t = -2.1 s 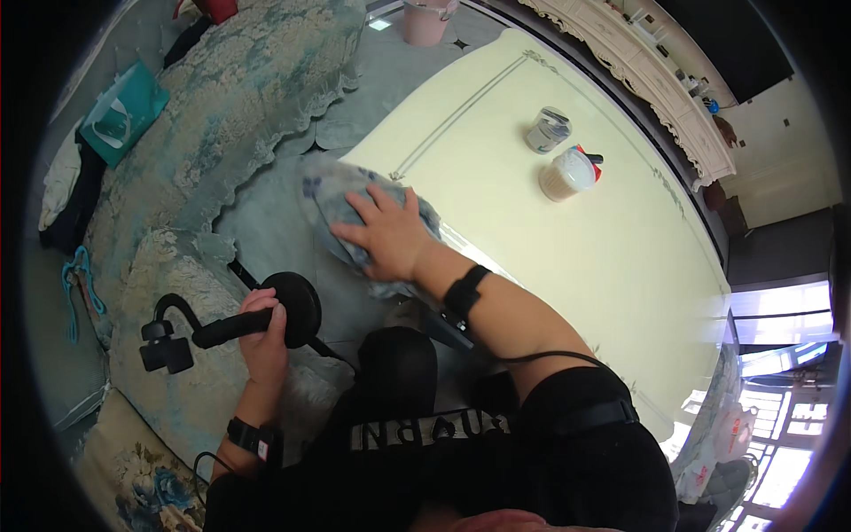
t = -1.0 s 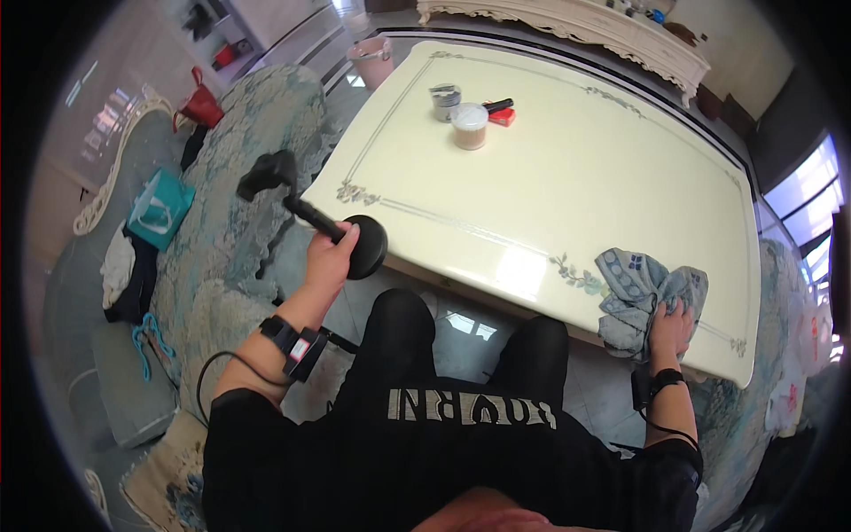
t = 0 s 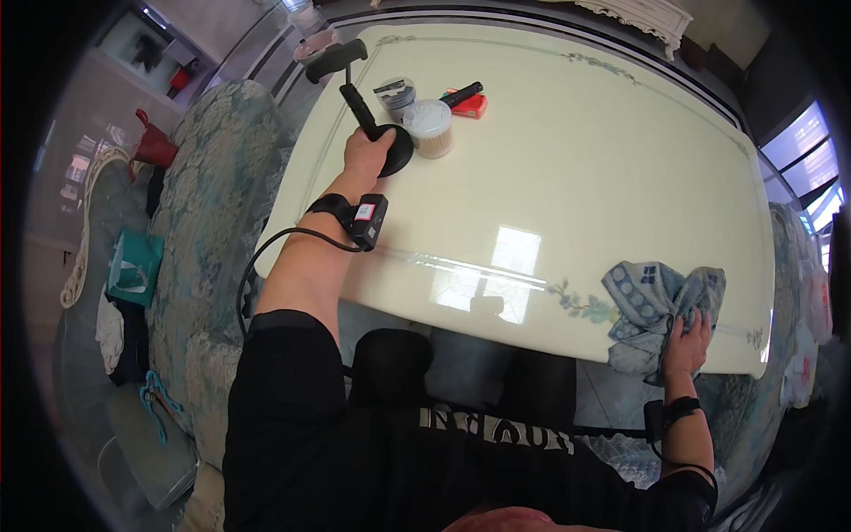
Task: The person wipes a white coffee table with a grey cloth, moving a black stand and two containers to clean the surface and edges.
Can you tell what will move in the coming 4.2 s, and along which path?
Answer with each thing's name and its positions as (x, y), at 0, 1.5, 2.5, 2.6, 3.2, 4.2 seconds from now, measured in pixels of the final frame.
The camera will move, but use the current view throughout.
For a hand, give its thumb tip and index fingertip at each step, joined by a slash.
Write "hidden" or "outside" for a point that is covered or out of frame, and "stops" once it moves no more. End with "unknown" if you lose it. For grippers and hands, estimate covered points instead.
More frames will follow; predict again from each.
grey-blue patterned cloth: (661, 313) (659, 295) (662, 296) (662, 296) (661, 296) (666, 302)
left hand: (387, 129)/(375, 130) (298, 283)/(303, 267) (292, 286)/(281, 260) (293, 288)/(283, 261) (283, 288)/(270, 260) (269, 253)/(269, 240)

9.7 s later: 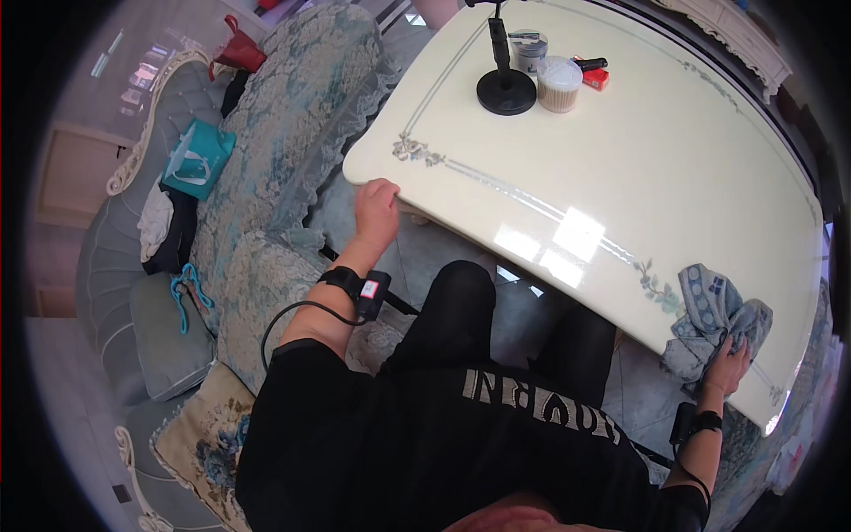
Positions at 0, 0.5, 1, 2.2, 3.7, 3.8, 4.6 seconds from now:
left hand: (389, 196)/(396, 186) (385, 196)/(392, 186) (387, 201)/(390, 188) (422, 175)/(425, 170) (421, 168)/(426, 166) stops

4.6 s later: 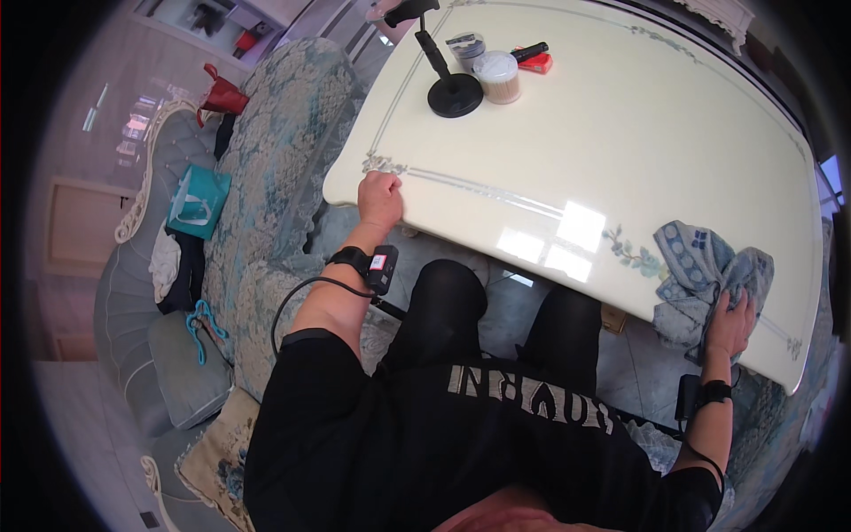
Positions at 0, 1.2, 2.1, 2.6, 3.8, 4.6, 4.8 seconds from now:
left hand: (395, 181)/(400, 177) (431, 159)/(438, 147) (435, 188)/(440, 185) (449, 203)/(453, 201) (482, 164)/(486, 164) (506, 202)/(503, 198) (509, 227)/(503, 223)

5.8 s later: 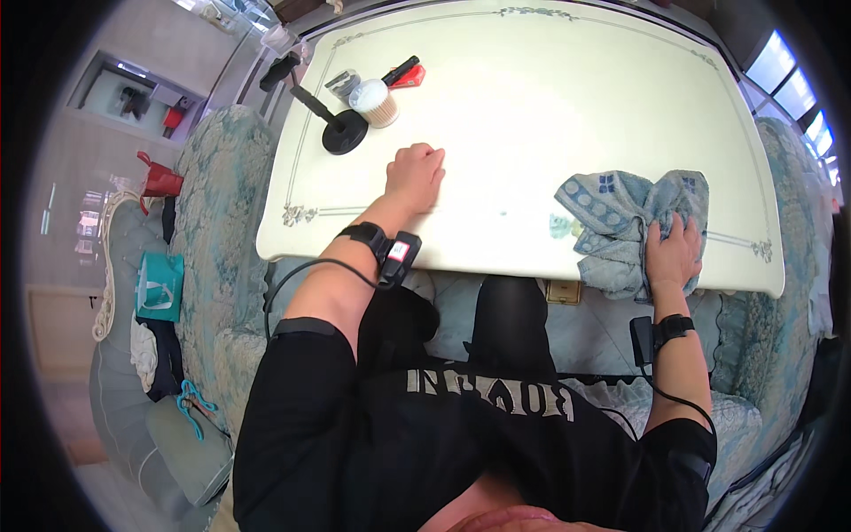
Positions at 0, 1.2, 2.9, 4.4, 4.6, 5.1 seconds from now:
left hand: (441, 171)/(443, 155) (436, 145)/(438, 137) (445, 89)/(448, 87) (523, 201)/(535, 165) (496, 229)/(511, 197) (531, 132)/(531, 113)

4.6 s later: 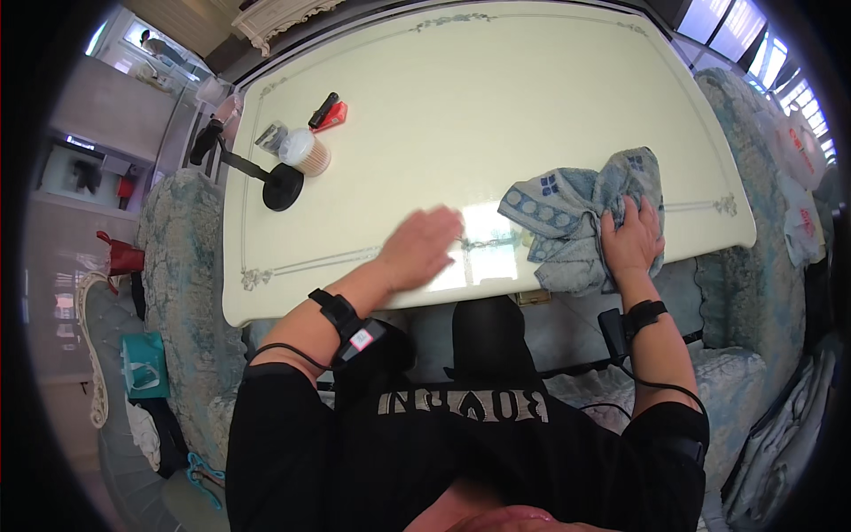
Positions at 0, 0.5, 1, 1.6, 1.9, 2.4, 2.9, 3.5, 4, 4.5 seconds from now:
grey-blue patterned cloth: (586, 219) (584, 222) (585, 226) (595, 210) (503, 222) (332, 269) (282, 282) (262, 273) (258, 191) (258, 164)
left hand: (447, 254)/(456, 219) (465, 147)/(462, 128) (472, 126)/(472, 103) (285, 267)/(270, 248) (246, 290)/(227, 288) (252, 290)/(227, 285) (320, 291)/(286, 260) (268, 260)/(241, 245) (267, 158)/(246, 149) (281, 139)/(260, 129)
right hand: (608, 213)/(628, 196) (607, 216)/(626, 199) (608, 223)/(627, 204) (605, 205)/(624, 178) (504, 228)/(506, 185) (351, 291)/(320, 265) (342, 235)/(318, 212) (510, 218)/(500, 188) (514, 234)/(505, 202) (518, 240)/(505, 206)

